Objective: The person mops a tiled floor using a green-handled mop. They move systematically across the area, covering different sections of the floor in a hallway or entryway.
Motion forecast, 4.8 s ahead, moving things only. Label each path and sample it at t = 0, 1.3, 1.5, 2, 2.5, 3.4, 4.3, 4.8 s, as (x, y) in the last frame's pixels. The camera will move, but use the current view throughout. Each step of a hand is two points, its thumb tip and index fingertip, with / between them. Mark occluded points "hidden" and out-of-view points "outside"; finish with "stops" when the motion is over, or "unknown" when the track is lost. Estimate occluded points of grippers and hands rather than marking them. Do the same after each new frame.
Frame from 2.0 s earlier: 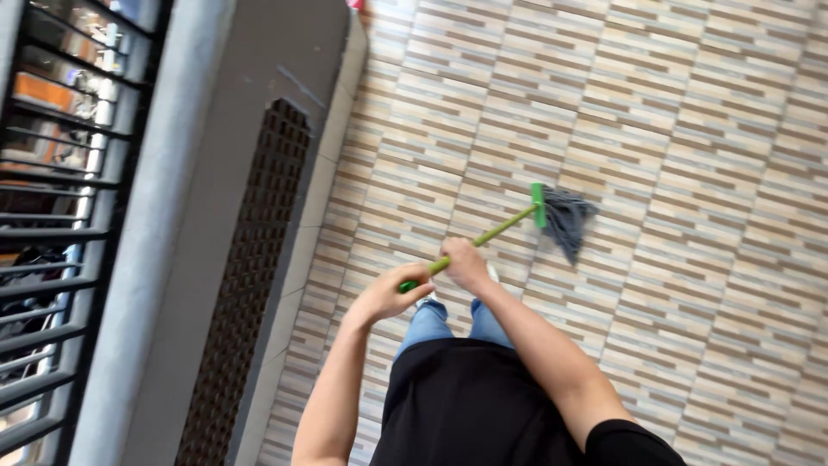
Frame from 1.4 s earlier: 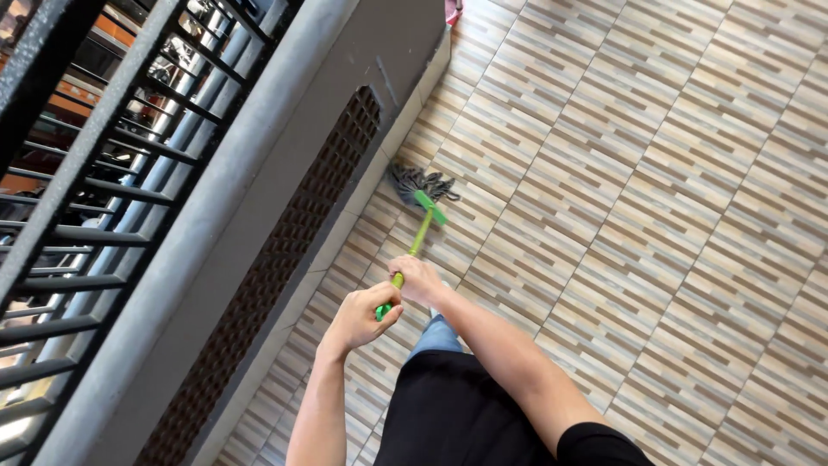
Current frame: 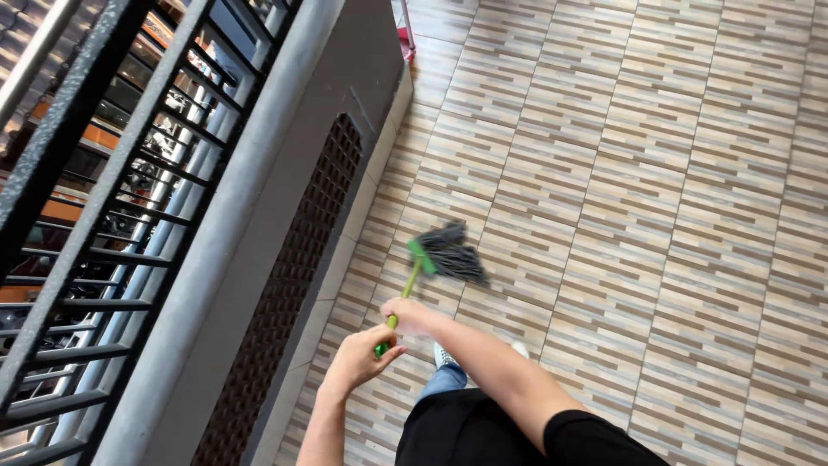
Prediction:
green-handled string mop: (414, 274) (609, 410) (527, 373) (345, 361) (541, 441) (432, 448) outside outside
left hand: (406, 351)/(389, 349) (560, 438)/(554, 432) (466, 417)/(460, 417) (333, 447)/(325, 448) outside outside outside outside
right hand: (392, 321)/(390, 325) (548, 411)/(553, 405) (465, 377)/(469, 374) (330, 403)/(331, 396) (497, 455)/(500, 449) outside outside outside

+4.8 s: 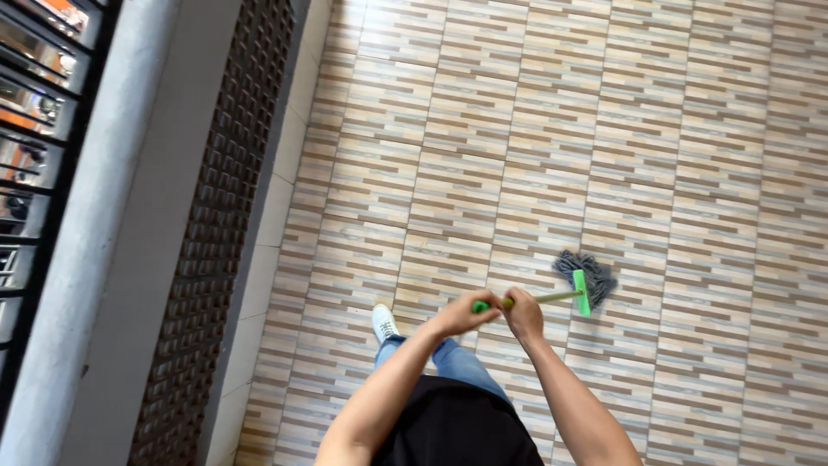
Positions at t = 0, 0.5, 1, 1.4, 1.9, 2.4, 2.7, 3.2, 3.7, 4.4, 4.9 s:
green-handled string mop: (555, 298) (328, 256) (328, 271) (490, 324) (519, 359) (274, 364) (249, 385) (477, 419) (542, 457) (239, 452) outside
left hand: (502, 314)/(499, 311) (289, 321)/(288, 322) (320, 334)/(314, 333) (471, 372)/(471, 365) (490, 414)/(484, 405) (259, 459)/(256, 453) (272, 458)/(264, 461) outside outside outside outside
right hand: (494, 300)/(506, 301) (307, 310)/(303, 300) (328, 313)/(321, 301) (465, 346)/(464, 338) (489, 377)/(490, 365) (284, 389)/(278, 384) (267, 421)/(263, 410) (446, 428)/(454, 425) (495, 447)/(498, 443) outside outside

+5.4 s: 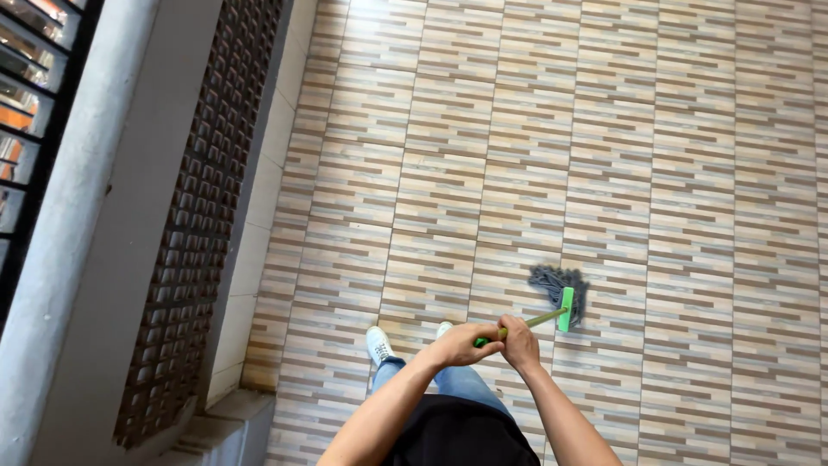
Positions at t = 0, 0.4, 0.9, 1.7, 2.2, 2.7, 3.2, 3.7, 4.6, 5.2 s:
green-handled string mop: (543, 317) (370, 291) (271, 309) (579, 384) (391, 395) (270, 442) outside outside outside outside
left hand: (503, 346)/(496, 345) (304, 363)/(306, 364) (241, 393)/(241, 398) (546, 434)/(537, 430) outside outside outside outside outside outside
right hand: (498, 334)/(501, 331) (325, 333)/(329, 332) (262, 369)/(258, 366) (536, 399)/(543, 400) (364, 433)/(360, 428) outside outside outside outside outside

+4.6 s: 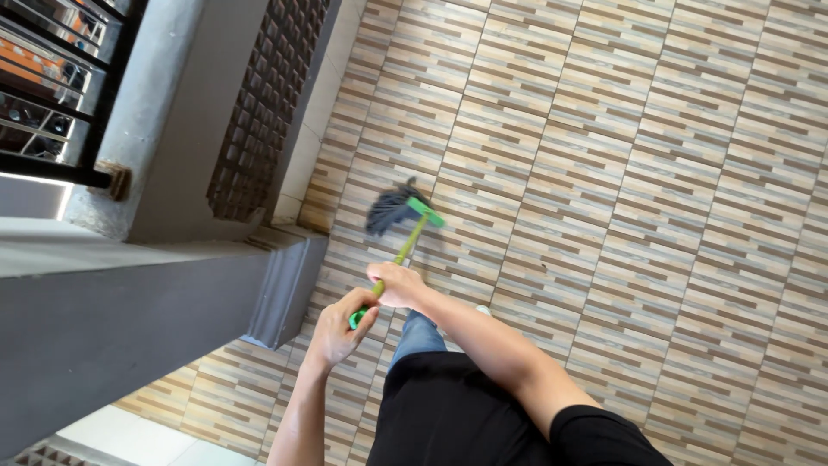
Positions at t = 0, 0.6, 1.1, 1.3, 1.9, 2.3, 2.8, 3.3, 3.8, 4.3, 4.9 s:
green-handled string mop: (411, 239) (630, 356) (458, 310) (356, 310) (497, 341) (670, 422) (519, 380) (377, 383) (577, 407) (567, 391) (390, 327)
left hand: (381, 308)/(380, 308) (587, 389)/(584, 385) (411, 383)/(403, 387) (351, 397)/(347, 395) (472, 416)/(469, 410) (615, 465)/(612, 458) outside outside outside outside (460, 391)/(455, 391)
right hand: (378, 295)/(381, 284) (573, 366)/(580, 362) (416, 345)/(416, 336) (351, 351)/(349, 342) (465, 376)/(464, 368) (603, 432)/(607, 425) (456, 402)/(458, 403) (369, 420)/(369, 418) (528, 427)/(530, 424) (526, 402)/(526, 400) (425, 357)/(425, 354)

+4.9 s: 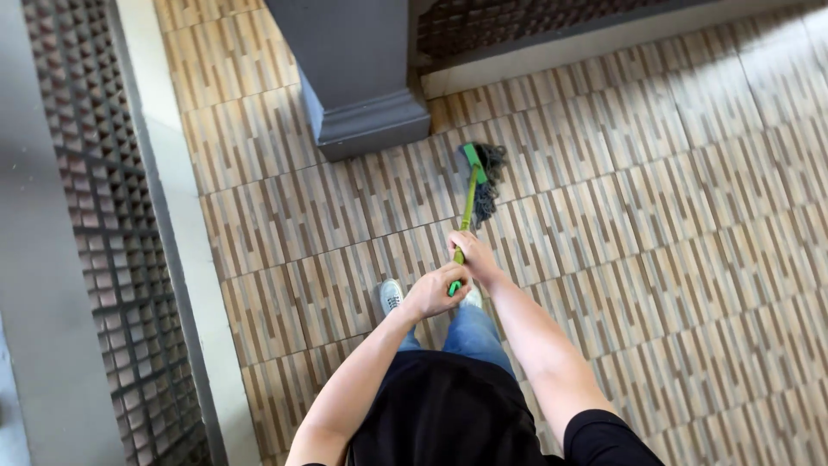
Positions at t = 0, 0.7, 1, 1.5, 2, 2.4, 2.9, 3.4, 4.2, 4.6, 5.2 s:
green-handled string mop: (470, 203) (392, 282) (405, 305) (524, 222) (577, 184) (524, 351) (550, 388) (596, 214) outside (723, 356) (712, 210)
left hand: (470, 290)/(464, 286) (453, 354)/(445, 366) (459, 383)/(455, 390) (555, 303)/(549, 303) (616, 265)/(605, 274) (638, 462)/outside (674, 439)/(675, 444) (685, 263)/(681, 271) outside outside (806, 240)/(798, 248)
right hand: (449, 254)/(455, 251) (404, 339)/(402, 335) (428, 361)/(416, 359) (519, 285)/(511, 277) (558, 247)/(556, 243) (561, 426)/(554, 421) (594, 410)/(587, 412) (613, 245)/(602, 248) (771, 449)/(764, 452) (745, 350)/(739, 354) (712, 233)/(699, 240)

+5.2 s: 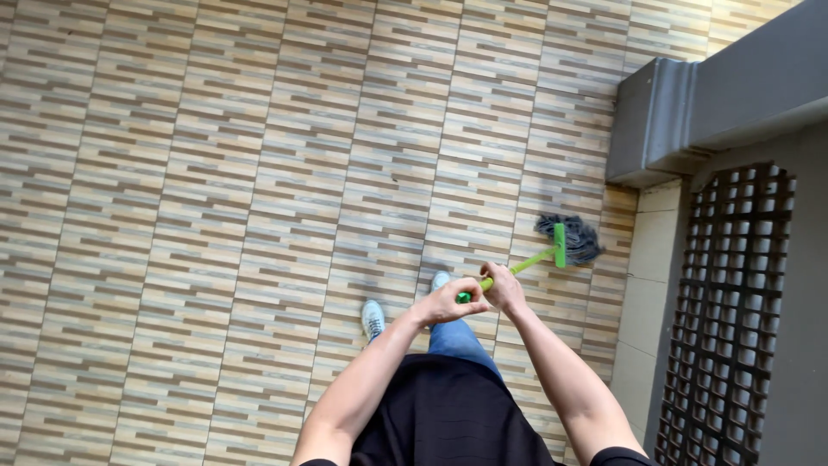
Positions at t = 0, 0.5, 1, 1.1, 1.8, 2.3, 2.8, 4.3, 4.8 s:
green-handled string mop: (533, 260) (304, 287) (368, 311) (416, 323) (518, 362) (305, 405) (415, 426) outside outside
left hand: (487, 307)/(476, 304) (291, 387)/(280, 390) (345, 392)/(340, 395) (388, 401)/(385, 400) (477, 428)/(474, 423) outside outside outside outside
right hand: (484, 285)/(480, 274) (294, 339)/(288, 327) (343, 353)/(342, 343) (383, 360)/(383, 347) (469, 379)/(463, 366) (287, 448)/(284, 444) (373, 455)/(379, 451) outside outside

